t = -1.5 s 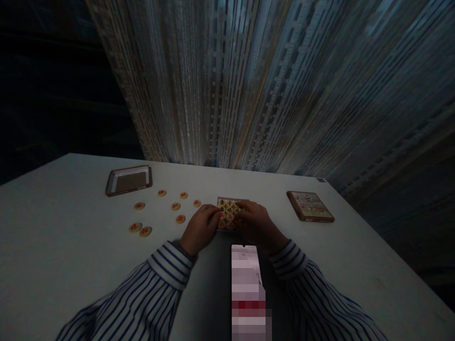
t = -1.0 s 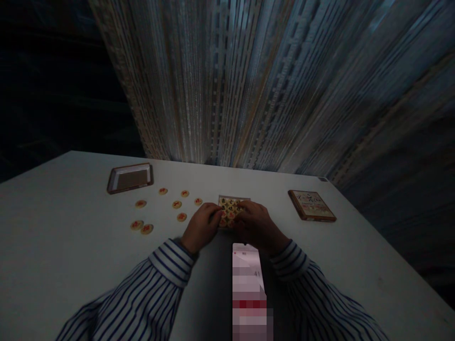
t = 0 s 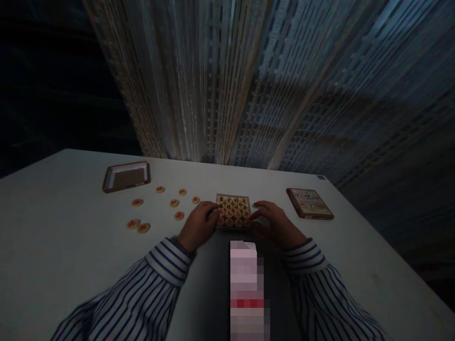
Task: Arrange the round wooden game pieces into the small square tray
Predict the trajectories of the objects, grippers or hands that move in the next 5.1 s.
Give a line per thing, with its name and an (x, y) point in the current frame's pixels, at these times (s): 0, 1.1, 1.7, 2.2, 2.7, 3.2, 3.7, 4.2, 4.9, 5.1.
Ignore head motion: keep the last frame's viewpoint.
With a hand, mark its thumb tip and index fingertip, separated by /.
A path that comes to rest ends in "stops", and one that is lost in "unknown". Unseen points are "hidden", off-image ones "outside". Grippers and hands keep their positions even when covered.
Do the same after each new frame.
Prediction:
left hand: (219, 211)/(220, 208) (217, 213)/(220, 210) (218, 214)/(220, 211) (217, 214)/(220, 211) (218, 214)/(219, 211) (218, 214)/(219, 211) (225, 230)/(222, 205) (220, 227)/(221, 204) stops
right hand: (255, 224)/(253, 219) (251, 215)/(246, 211) (252, 216)/(248, 211) (253, 225)/(250, 220) (252, 227)/(250, 221) (251, 226)/(250, 222) (253, 232)/(249, 214) (252, 230)/(248, 213) (251, 227)/(250, 222) (251, 227)/(250, 222)

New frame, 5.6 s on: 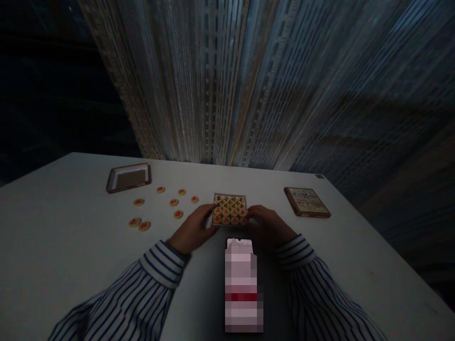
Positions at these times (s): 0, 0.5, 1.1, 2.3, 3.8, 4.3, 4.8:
left hand: (216, 225)/(219, 205) (217, 226)/(219, 205) (209, 214)/(213, 216) (146, 239)/(152, 242) (135, 204)/(136, 207) (131, 197)/(135, 193) (131, 199)/(133, 191)
right hand: (248, 225)/(245, 220) (247, 227)/(245, 215) (258, 206)/(255, 209) (210, 216)/(205, 216) (161, 223)/(159, 210) (163, 223)/(162, 210) (167, 222)/(165, 208)

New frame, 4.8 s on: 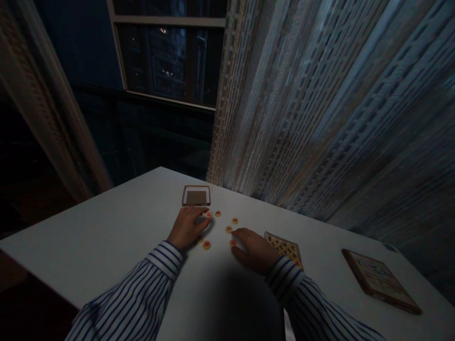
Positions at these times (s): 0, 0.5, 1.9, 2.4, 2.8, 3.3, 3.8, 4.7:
round wooden game piece with red character: (208, 215) (221, 223) (281, 254) (291, 265) (294, 270) (300, 275) stops
left hand: (210, 219)/(209, 212) (222, 229)/(224, 217) (285, 262)/(287, 250) (296, 271)/(296, 262) (299, 276)/(296, 268) (305, 282)/(303, 274) (300, 279)/(300, 272) (295, 276)/(298, 272)
right hand: (235, 250)/(230, 234) (248, 255)/(243, 238) (306, 276)/(296, 267) (309, 282)/(299, 267) (308, 285)/(298, 268) (312, 284)/(304, 273) (312, 285)/(306, 272) (311, 281)/(304, 275)

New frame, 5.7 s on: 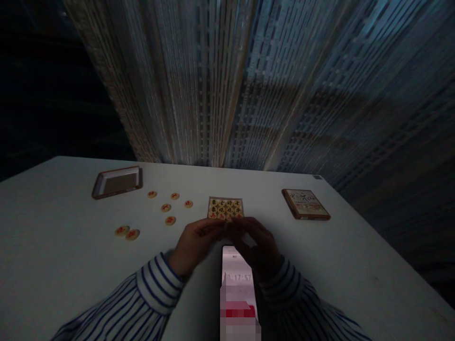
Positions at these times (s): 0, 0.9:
round wooden game piece with red character: (230, 226) (241, 207)
left hand: (227, 229)/(226, 224) (208, 216)/(209, 210)
right hand: (232, 235)/(230, 221) (242, 213)/(240, 205)

